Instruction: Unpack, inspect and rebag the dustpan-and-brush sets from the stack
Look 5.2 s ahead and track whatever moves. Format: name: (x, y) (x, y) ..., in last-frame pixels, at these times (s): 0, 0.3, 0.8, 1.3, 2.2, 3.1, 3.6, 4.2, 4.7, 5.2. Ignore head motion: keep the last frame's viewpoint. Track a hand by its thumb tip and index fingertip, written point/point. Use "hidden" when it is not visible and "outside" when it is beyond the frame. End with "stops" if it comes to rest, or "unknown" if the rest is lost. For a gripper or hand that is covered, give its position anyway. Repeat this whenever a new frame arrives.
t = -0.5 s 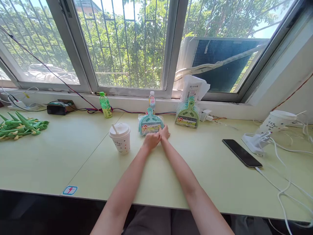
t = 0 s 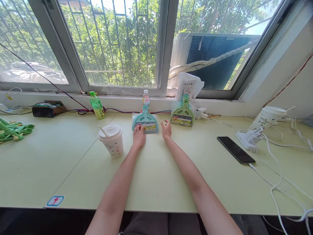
green dustpan: (183, 114) (183, 114) (182, 116) (179, 119) (173, 129) (177, 145) (193, 126) (173, 134) (180, 139) (175, 141)
green brush with grey bristles: (183, 114) (183, 114) (182, 116) (180, 120) (174, 129) (178, 145) (194, 126) (174, 136) (181, 141) (203, 141)
yellow-green printed label card: (181, 121) (181, 121) (180, 123) (179, 126) (178, 137) (188, 146) (199, 131) (211, 128) (235, 145) (235, 145)
clear plastic bag: (183, 112) (183, 112) (181, 114) (181, 117) (178, 129) (183, 147) (159, 137) stops
left hand: (143, 134)/(145, 129) (144, 133)/(146, 128) (144, 133)/(145, 129) (148, 134)/(150, 134) (166, 135)/(166, 130) (163, 131)/(162, 132) (137, 126)/(130, 119) (166, 134)/(163, 130) (172, 139)/(171, 131) (166, 135)/(169, 135)
right hand: (164, 122)/(166, 121) (191, 121)/(195, 120) (192, 125)/(192, 125) unknown

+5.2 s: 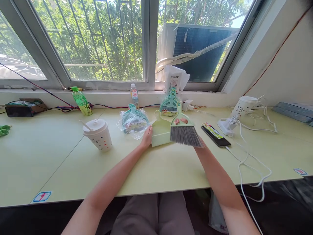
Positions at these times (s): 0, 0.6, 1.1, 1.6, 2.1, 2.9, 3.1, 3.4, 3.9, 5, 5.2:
green dustpan: (161, 132) (165, 140) (179, 150) (176, 155) (175, 153) (168, 138) (164, 133) (162, 131) (156, 127) (169, 123) (167, 124)
green brush with grey bristles: (183, 129) (190, 139) (197, 130) (179, 149) (177, 151) (168, 139) (164, 135) (163, 134) (156, 131) (169, 123) (167, 124)
yellow-green printed label card: (213, 131) (213, 131) (213, 131) (213, 131) (213, 131) (213, 131) (217, 135) (202, 128) (163, 128) (172, 124) (171, 125)
left hand: (152, 127)/(156, 127) (153, 132)/(148, 139) (163, 136)/(160, 139) (161, 141)/(169, 137) (159, 141)/(166, 142) (165, 135)/(165, 130) (161, 133)/(159, 128) (159, 132)/(156, 126) (154, 126)/(154, 125) (146, 134)/(145, 132) (146, 131)/(150, 129)
right hand: (179, 119)/(178, 124) (186, 132)/(190, 132) (193, 124)/(193, 123) (170, 142)/(172, 141) (168, 144)/(170, 143) (172, 125)/(172, 127) (198, 125)/(202, 121) (202, 130)/(200, 130) (167, 129)/(166, 130) (174, 126)/(175, 124) (173, 127)/(173, 125)

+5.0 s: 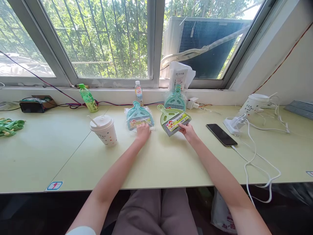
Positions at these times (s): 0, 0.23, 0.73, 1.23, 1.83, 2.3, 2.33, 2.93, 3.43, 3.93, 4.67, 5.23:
green dustpan: (173, 120) (171, 122) (171, 126) (167, 129) (164, 126) (164, 120) (164, 120) (166, 120) (168, 117) (167, 117) (164, 125) (170, 121)
green brush with grey bristles: (173, 120) (171, 122) (171, 126) (168, 129) (164, 126) (164, 120) (164, 120) (166, 120) (168, 117) (167, 117) (164, 125) (170, 121)
yellow-green printed label card: (177, 121) (175, 122) (175, 126) (173, 129) (168, 126) (168, 124) (168, 124) (169, 125) (171, 123) (168, 122) (164, 128) (170, 126)
clear plastic bag: (139, 122) (139, 122) (140, 122) (141, 121) (152, 115) (161, 113) (162, 112) (165, 116) (168, 115) (167, 116) (164, 124) (170, 120)
left hand: (150, 131)/(149, 129) (150, 128)/(154, 126) (156, 129)/(154, 122) (142, 128)/(147, 127) (149, 125)/(155, 120) (149, 114)/(148, 113) (150, 115)/(152, 114) (164, 127)/(163, 122) (170, 132)/(168, 125) (164, 127)/(162, 124) (160, 130)/(161, 129) (167, 134)/(163, 122)
right hand: (178, 124)/(180, 122) (177, 125)/(177, 122) (178, 127)/(178, 124) (176, 130)/(175, 127) (170, 128)/(170, 125) (170, 126)/(169, 124) (170, 126)/(169, 125) (170, 126)/(171, 124) (172, 125)/(173, 122) (172, 125)/(170, 125) (174, 127)/(174, 127) (178, 126)/(180, 123)

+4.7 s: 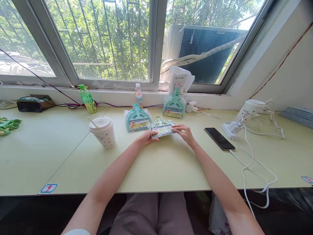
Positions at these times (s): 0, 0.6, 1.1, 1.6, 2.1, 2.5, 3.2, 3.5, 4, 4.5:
bagged blue dustpan-and-brush set: (138, 119) (138, 119) (138, 118) (135, 113) (133, 109) stops
green dustpan: (163, 127) (169, 124) (172, 120) (147, 131) (136, 117) (135, 116) (134, 112) (133, 118) (134, 122) (134, 122)
green brush with grey bristles: (163, 127) (170, 124) (172, 120) (147, 131) (137, 118) (135, 117) (134, 113) (133, 118) (134, 123) (134, 123)
yellow-green printed label card: (163, 131) (169, 129) (170, 124) (147, 136) (138, 122) (136, 122) (136, 117) (131, 121) (133, 127) (133, 127)
clear plastic bag: (163, 127) (169, 123) (171, 118) (146, 129) (135, 116) (135, 115) (134, 111) (133, 116) (134, 123) (134, 123)
teal dustpan: (174, 106) (174, 106) (174, 106) (174, 106) (174, 106) (174, 106) (174, 106) (173, 106) (174, 107) (164, 121)
teal brush with blue bristles: (174, 108) (174, 108) (174, 108) (174, 108) (174, 108) (174, 108) (174, 108) (173, 108) (174, 109) (164, 123)
yellow printed label card: (174, 114) (174, 114) (174, 114) (174, 114) (174, 114) (174, 114) (174, 114) (172, 114) (173, 115) (165, 130)
clear plastic bag: (174, 104) (174, 104) (174, 104) (174, 104) (174, 104) (174, 104) (174, 104) (173, 104) (173, 106) (166, 119)
left hand: (159, 133)/(161, 131) (166, 136)/(162, 124) (146, 133)/(146, 125) (135, 125)/(135, 126) (139, 123)/(137, 118) (135, 125)/(137, 123) (136, 117)/(136, 116) (140, 117)/(142, 116) (141, 118)/(145, 117) (154, 119)/(156, 121)
right hand: (173, 130)/(173, 130) (177, 129)/(179, 126) (178, 128)/(183, 125) (154, 135)/(158, 130) (144, 123)/(147, 118) (144, 121)/(148, 116) (150, 113)/(151, 111) (182, 112)/(184, 112) (184, 113)/(184, 114) (176, 122)/(174, 124)

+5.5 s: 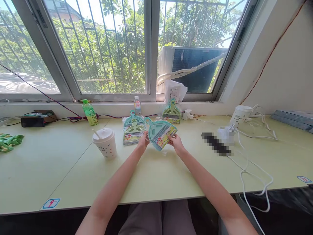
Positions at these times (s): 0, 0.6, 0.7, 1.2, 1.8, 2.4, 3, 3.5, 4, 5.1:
teal dustpan: (160, 133) (184, 124) (182, 126) (164, 136) (169, 145) (166, 146) (165, 152) (174, 151) (180, 155) (171, 144)
teal brush with blue bristles: (161, 133) (185, 126) (183, 127) (165, 136) (170, 146) (181, 138) (188, 147) (191, 142) (183, 154) (171, 146)
yellow printed label card: (166, 137) (190, 130) (189, 130) (172, 134) (216, 144) (209, 142) stops
clear plastic bag: (158, 131) (141, 124) (133, 130) stops
left hand: (146, 130)/(151, 130) (136, 128)/(141, 128) (135, 127)/(139, 125) (158, 138)/(158, 135) (161, 141)/(162, 140) (158, 138)/(161, 140) (158, 144)/(150, 147) (163, 147)/(160, 154) (161, 148)/(167, 145) (167, 143)/(165, 138)
right hand: (166, 135)/(170, 135) (189, 131)/(191, 130) (188, 132)/(189, 131) (173, 134)/(173, 134) (205, 127)/(199, 132) (175, 131)/(176, 135) (185, 140)/(189, 140) (186, 137)/(188, 136) (173, 149)/(174, 148) (168, 136)/(170, 137)

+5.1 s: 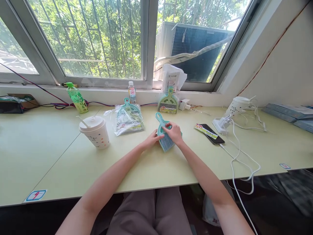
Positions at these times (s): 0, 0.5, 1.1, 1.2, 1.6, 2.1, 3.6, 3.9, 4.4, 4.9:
teal dustpan: (166, 134) (155, 126) (155, 124) (153, 123) (156, 123) (158, 122) (157, 124) (156, 121) (157, 120) (157, 119)
teal brush with blue bristles: (166, 136) (155, 128) (155, 124) (153, 123) (156, 123) (158, 122) (157, 124) (157, 121) stops
yellow printed label card: (206, 131) (203, 131) (156, 127) (157, 127) (159, 127) stops
clear plastic bag: (124, 119) (124, 119) (124, 119) (124, 119) (124, 119) (122, 117) (136, 115) (144, 113) (155, 115) (157, 117)
left hand: (162, 133)/(160, 128) (148, 125)/(148, 122) (150, 126)/(149, 123) (151, 128)/(148, 123) (153, 129)/(150, 121) (135, 123)/(133, 125) (133, 120)/(137, 117) (138, 119)/(129, 111) (151, 123)/(151, 119) (152, 124)/(140, 116)
right hand: (164, 126)/(165, 127) (194, 129)/(192, 127) (157, 132)/(151, 130) (156, 133)/(151, 130) (161, 127)/(162, 124) stops

